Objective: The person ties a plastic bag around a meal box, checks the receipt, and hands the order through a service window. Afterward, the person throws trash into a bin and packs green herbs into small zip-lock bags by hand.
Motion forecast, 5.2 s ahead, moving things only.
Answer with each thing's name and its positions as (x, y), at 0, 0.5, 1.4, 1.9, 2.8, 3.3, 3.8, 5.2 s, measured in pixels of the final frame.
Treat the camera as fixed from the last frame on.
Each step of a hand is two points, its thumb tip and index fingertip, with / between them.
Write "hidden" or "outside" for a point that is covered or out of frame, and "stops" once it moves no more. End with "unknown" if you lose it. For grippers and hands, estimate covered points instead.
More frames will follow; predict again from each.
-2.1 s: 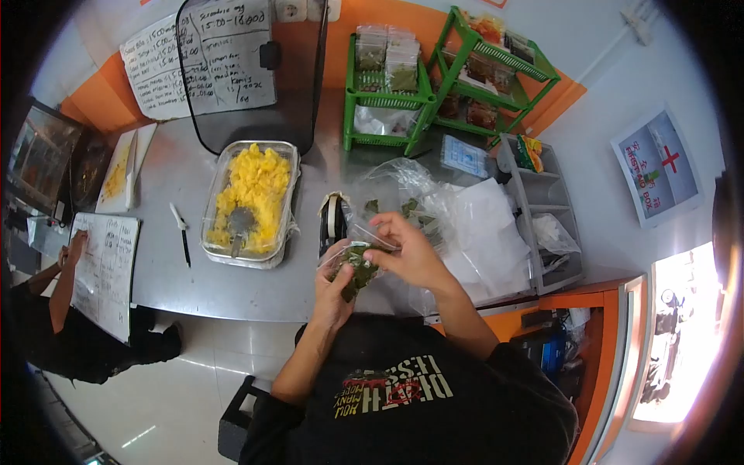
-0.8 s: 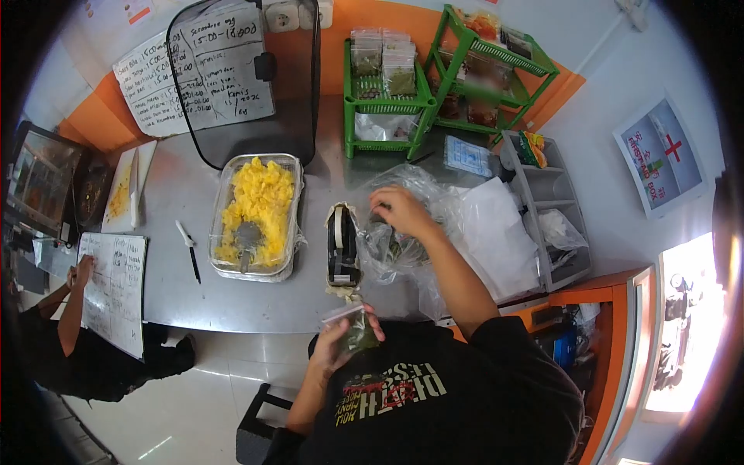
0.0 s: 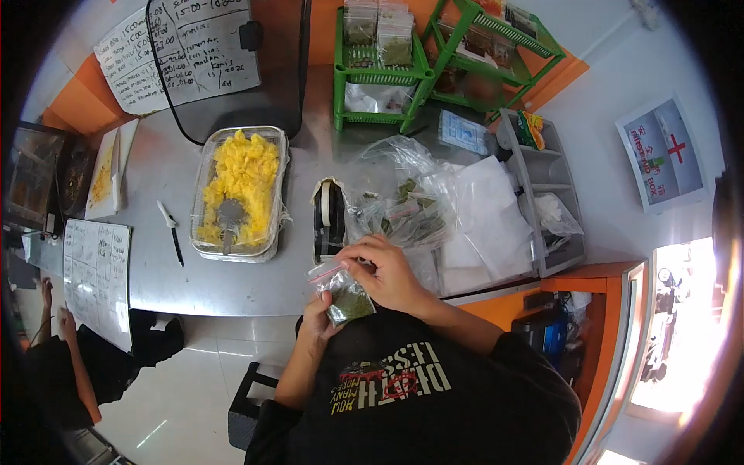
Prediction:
stack of small zip-lock herb bags: (343, 294) (345, 317) (346, 319) (336, 323) (343, 328) (332, 320) (335, 308) (319, 348)
left hand: (318, 287)/(343, 263) (326, 313)/(366, 278) (322, 321)/(356, 276) (322, 331)/(350, 280) (320, 343)/(361, 276) (304, 334)/(344, 273) (316, 310)/(345, 262) (301, 376)/(329, 315)
right hand: (348, 260)/(345, 250) (404, 224)/(400, 214) (374, 240)/(373, 225) (407, 199)/(408, 195) (407, 172)/(407, 159) (403, 175)/(405, 162) (411, 195)/(409, 187) (428, 166)/(420, 160)

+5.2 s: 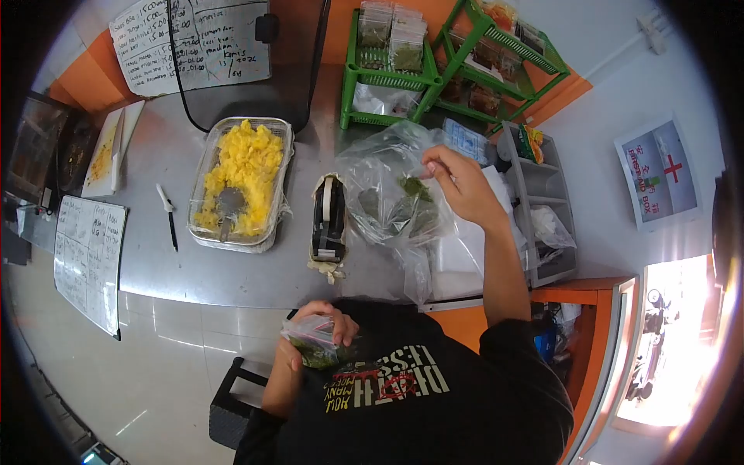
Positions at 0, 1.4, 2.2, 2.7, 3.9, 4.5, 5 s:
stack of small zip-lock herb bags: (314, 339) (341, 317) (333, 328) (345, 301) (380, 48) (374, 52) (374, 52)
large clear plastic bag: (392, 189) (392, 189) (392, 189) (392, 189) (392, 189) (399, 190) (394, 205)
small zip-lock herb bag: (414, 184) (353, 274) hidden hidden hidden hidden hidden
left hand: (294, 367)/(327, 306) (336, 315)/(341, 273) (315, 316)/(338, 283) (359, 310)/(355, 275) (313, 248)/(306, 228) (384, 236)/(387, 227) (372, 255)/(364, 257)
right hand: (432, 167)/(426, 161) (345, 269)/(339, 252) (329, 314)/(302, 289) (362, 284)/(345, 261) (405, 34)/(406, 23) (411, 239)/(402, 217) (390, 222)/(386, 207)

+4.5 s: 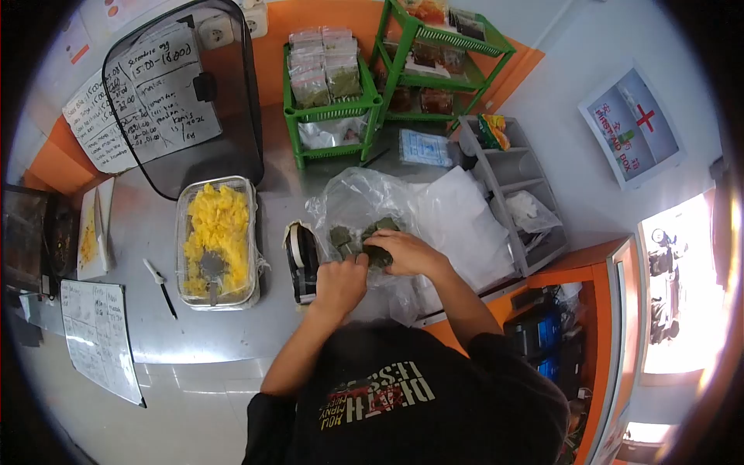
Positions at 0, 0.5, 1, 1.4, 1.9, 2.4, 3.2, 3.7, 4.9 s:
stack of small zip-lock herb bags: hidden hidden (338, 306) (324, 316) (316, 320) (339, 351) (301, 323) (334, 353) (322, 358)
large clear plastic bag: (363, 221) (360, 237) (350, 234) stops
small zip-lock herb bag: hidden hidden hidden hidden hidden (376, 224) (353, 275) hidden hidden
left hand: (357, 270)/(358, 261) (349, 291)/(343, 294) (350, 310)/(346, 301) (310, 310)/(331, 294) (309, 311)/(325, 290) (350, 359)/(362, 331) (300, 326)/(312, 291) (330, 363)/(332, 316) (284, 368)/(313, 311)
right hand: (386, 266)/(372, 246) (362, 253)/(354, 240) (346, 265)/(342, 262) (349, 242)/(349, 230) (341, 330)/(327, 298) (379, 212)/(379, 206) (365, 267)/(359, 255) (366, 227)/(366, 218) (359, 263)/(357, 254)

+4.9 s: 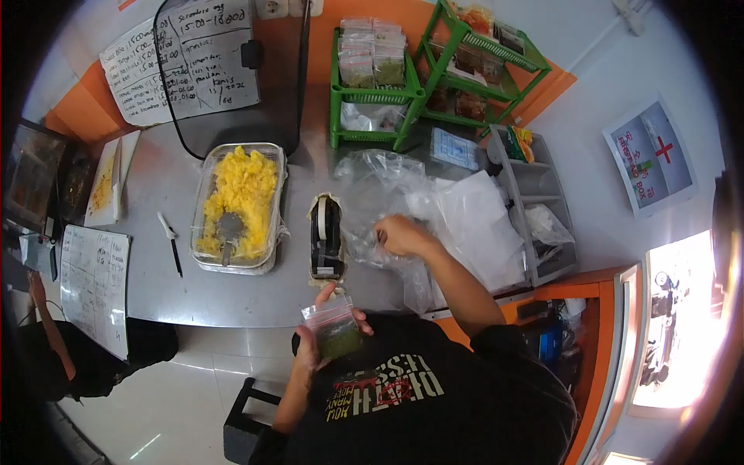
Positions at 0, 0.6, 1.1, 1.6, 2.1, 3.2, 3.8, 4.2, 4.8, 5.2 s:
stack of small zip-lock herb bags: (335, 329) (334, 325) (335, 319) (339, 319) (338, 327) (342, 311) (347, 322) (345, 325) (341, 327) (343, 334)
small zip-lock herb bag: hidden (392, 234) (396, 210) hidden hidden hidden hidden hidden hidden hidden
left hand: (296, 333)/(332, 281) (344, 340)/(336, 287) (338, 315)/(334, 277) (308, 313)/(344, 275) (351, 337)/(342, 284) (308, 286)/(362, 286) (337, 330)/(359, 290) (343, 329)/(356, 280) (324, 332)/(352, 279) (315, 349)/(354, 288)
right hand: (381, 245)/(379, 236) (388, 228)/(390, 224) (419, 209)/(426, 204) (349, 272)/(346, 261) (375, 250)/(371, 231) (349, 295)/(333, 276) (357, 256)/(353, 237) (428, 247)/(423, 235) (397, 247)/(389, 239) (425, 205)/(421, 196)

